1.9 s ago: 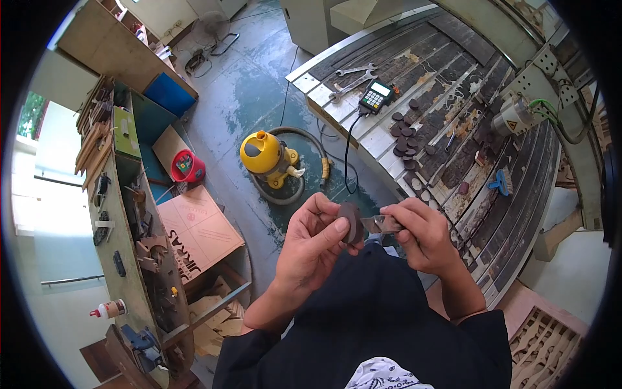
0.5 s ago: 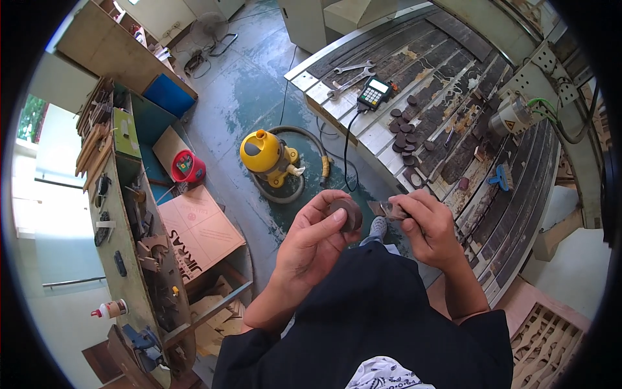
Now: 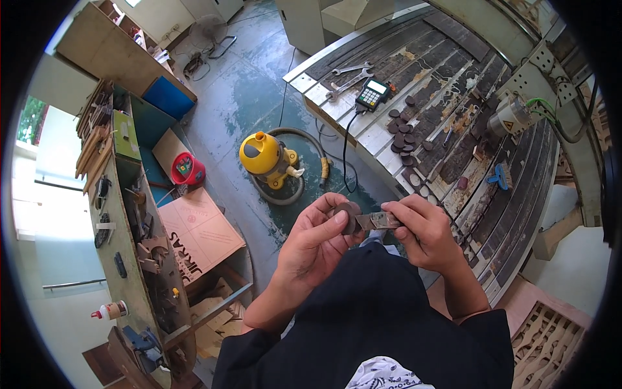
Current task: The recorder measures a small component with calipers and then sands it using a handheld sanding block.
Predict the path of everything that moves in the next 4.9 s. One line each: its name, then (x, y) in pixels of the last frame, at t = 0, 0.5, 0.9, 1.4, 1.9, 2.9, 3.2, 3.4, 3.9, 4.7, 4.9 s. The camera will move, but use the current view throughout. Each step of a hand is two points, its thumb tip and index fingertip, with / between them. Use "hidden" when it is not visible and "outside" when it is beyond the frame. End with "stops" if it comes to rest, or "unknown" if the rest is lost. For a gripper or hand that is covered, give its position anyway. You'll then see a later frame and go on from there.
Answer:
flat metal blade tool: (381, 221) (387, 208) (380, 219) (378, 196) (377, 215) (384, 218) (384, 209) (398, 195) (386, 224) (399, 197) (391, 216)
left hand: (338, 214)/(344, 202) (337, 215)/(345, 200) (337, 213)/(349, 200) (337, 214)/(348, 199) (338, 214)/(348, 198) (345, 218)/(355, 203) stops
right hand: (393, 227)/(388, 206) (395, 215)/(392, 197) (390, 227)/(387, 207) (393, 212)/(389, 193) (389, 224)/(384, 204) (393, 227)/(387, 207) (394, 215)/(390, 199) (401, 206)/(399, 191) (391, 231)/(388, 212) (403, 206)/(400, 192) (396, 224)/(392, 206)

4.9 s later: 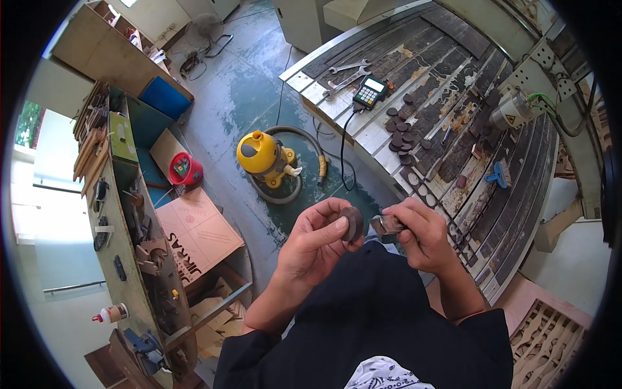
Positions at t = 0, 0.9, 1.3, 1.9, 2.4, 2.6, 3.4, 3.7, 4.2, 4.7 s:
dark brown wooden disc: (352, 224) (356, 217) (364, 220) (362, 213) (369, 200) (397, 192) (435, 165) (445, 137) (440, 119) (442, 128)
flat metal blade tool: (388, 225) (399, 202) (418, 220) (389, 212) (454, 212) (462, 205) (475, 206) stops
reddish-brown sandpaper block: (461, 181) (461, 181) (461, 181) (461, 181) (461, 181) (461, 181) (458, 181) (470, 173) (470, 128) (465, 130)
left hand: (340, 222)/(349, 208) (343, 214)/(360, 197) (359, 221)/(365, 203) (361, 223)/(362, 203) (374, 201)/(373, 190) (399, 195)/(396, 185) (439, 165)/(437, 160) (447, 143)/(450, 131) (442, 120)/(444, 117) (450, 136)/(451, 130)
right hand: (393, 228)/(389, 210) (405, 214)/(400, 202) (394, 233)/(395, 216) (379, 218)/(382, 205) (450, 218)/(455, 218) (459, 212)/(464, 212) (454, 181)/(457, 175) (470, 167)/(470, 161) (462, 127)/(470, 121) (462, 133)/(472, 117)

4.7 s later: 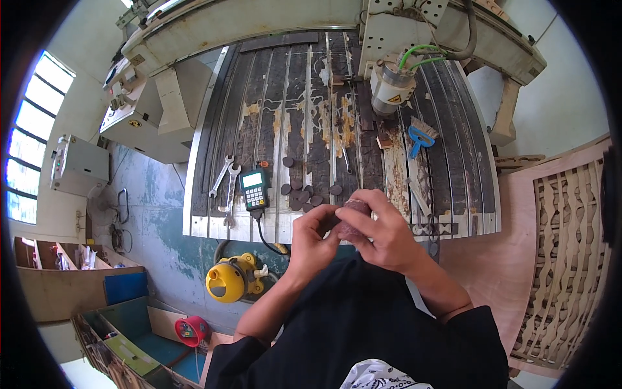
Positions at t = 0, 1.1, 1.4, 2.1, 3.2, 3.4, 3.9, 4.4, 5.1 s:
dark brown wooden disc: (332, 220) (346, 228) (350, 232) (341, 237) (336, 234) (337, 232) (335, 236) (335, 236) (351, 233)
reddish-brown sandpaper block: (354, 221) (380, 196) (377, 208) (368, 239) (362, 232) (368, 232) (365, 237) (360, 236) (399, 221)
left hand: (346, 222)/(343, 211) (347, 233)/(343, 225) (355, 236)/(348, 230) (349, 240)/(344, 232) (346, 232)/(343, 220) (346, 233)/(343, 222) (345, 234)/(341, 223) (344, 233)/(339, 222) (354, 238)/(347, 218)
right hand: (353, 221)/(352, 199) (369, 221)/(365, 195) (361, 232)/(364, 202) (363, 240)/(358, 212) (369, 228)/(366, 197) (369, 230)/(363, 202) (358, 238)/(356, 211) (360, 225)/(363, 198) (386, 235)/(390, 203)

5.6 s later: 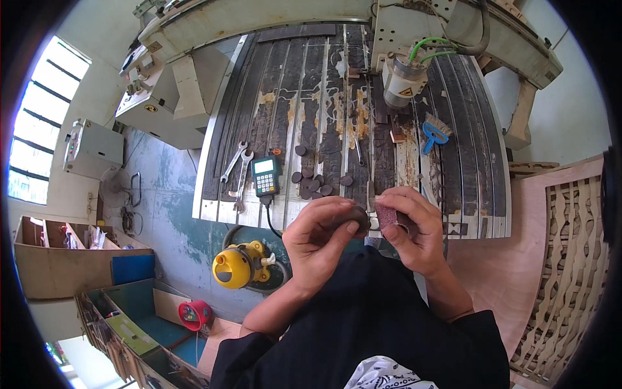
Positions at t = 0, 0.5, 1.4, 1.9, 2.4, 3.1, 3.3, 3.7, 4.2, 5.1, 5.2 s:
dark brown wooden disc: (352, 219) (355, 218) (356, 220) (355, 226) (349, 226) (355, 225) (356, 225) (359, 224) (356, 227) (359, 232) (362, 234)
reddish-brown sandpaper block: (391, 215) (390, 202) (384, 195) (386, 191) (389, 194) (379, 216) (377, 219) (380, 224) (375, 229) (390, 225) (386, 221)
left hand: (354, 226)/(350, 203) (357, 224)/(353, 205) (355, 225)/(354, 211) (356, 230)/(354, 217) (350, 228)/(350, 218) (358, 227)/(355, 217) (361, 230)/(360, 217) (361, 228)/(359, 217) (360, 233)/(360, 223) stops
right hand: (378, 231)/(382, 199) (375, 223)/(387, 182) (364, 219)/(366, 192) (364, 217)/(367, 190) (376, 198)/(382, 174) (368, 238)/(377, 201) (364, 236)/(369, 208) (367, 222)/(371, 196) (373, 222)/(375, 199) (383, 224)/(382, 201) (377, 233)/(376, 207)

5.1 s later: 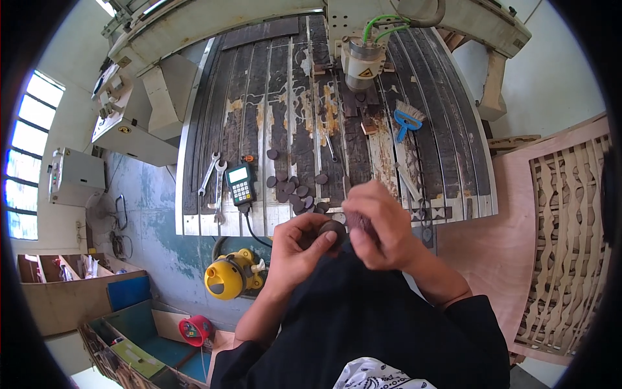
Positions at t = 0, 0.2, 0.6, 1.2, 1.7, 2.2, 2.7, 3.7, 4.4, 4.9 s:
dark brown wooden disc: (332, 233) (336, 235) (337, 236) (339, 237) (340, 237) (339, 235) (333, 230) (319, 220) (319, 196) (331, 201)
reddish-brown sandpaper block: (361, 224) (355, 220) (357, 221) (358, 222) (359, 222) (359, 220) (378, 208) (367, 206) (329, 199) (341, 202)
right hand: (353, 224)/(348, 201) (349, 233)/(342, 208) (349, 233)/(344, 208) (350, 231)/(347, 208) (353, 229)/(348, 206) (352, 227)/(348, 205) (373, 214)/(368, 197) (357, 210)/(364, 191) (377, 118)/(376, 117) (363, 115)/(362, 105)

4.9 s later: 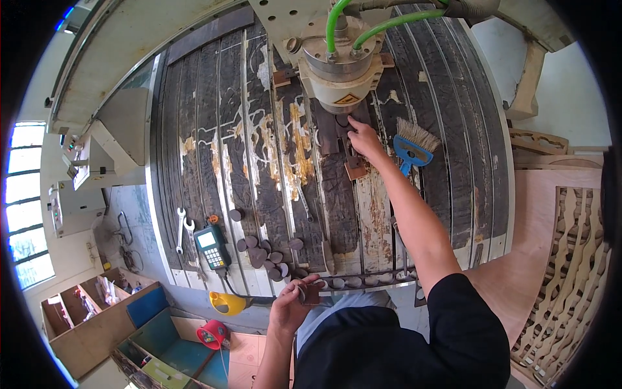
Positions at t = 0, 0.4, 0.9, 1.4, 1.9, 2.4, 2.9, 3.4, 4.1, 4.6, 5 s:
dark brown wooden disc: (301, 293) (309, 291) (300, 281) (284, 310) (257, 357) outside outside (281, 382) stops
reddish-brown sandpaper block: (313, 293) (320, 292) (312, 278) (320, 306) (281, 378) outside outside outside outside outside outside
left hand: (295, 290)/(305, 284) (303, 289)/(313, 283) (295, 279)/(304, 272) (275, 310)/(281, 301) (256, 363)/(257, 352) (276, 388)/outside outside (283, 388)/(282, 376) outside/(296, 379) outside/(294, 386) (291, 387)/(292, 386)
right hand: (351, 133)/(350, 116) (350, 131)/(348, 117) (340, 186)/(339, 171) (309, 320)/(316, 290) (274, 388)/(282, 361) outside outside outside/(315, 378) outside outside outside

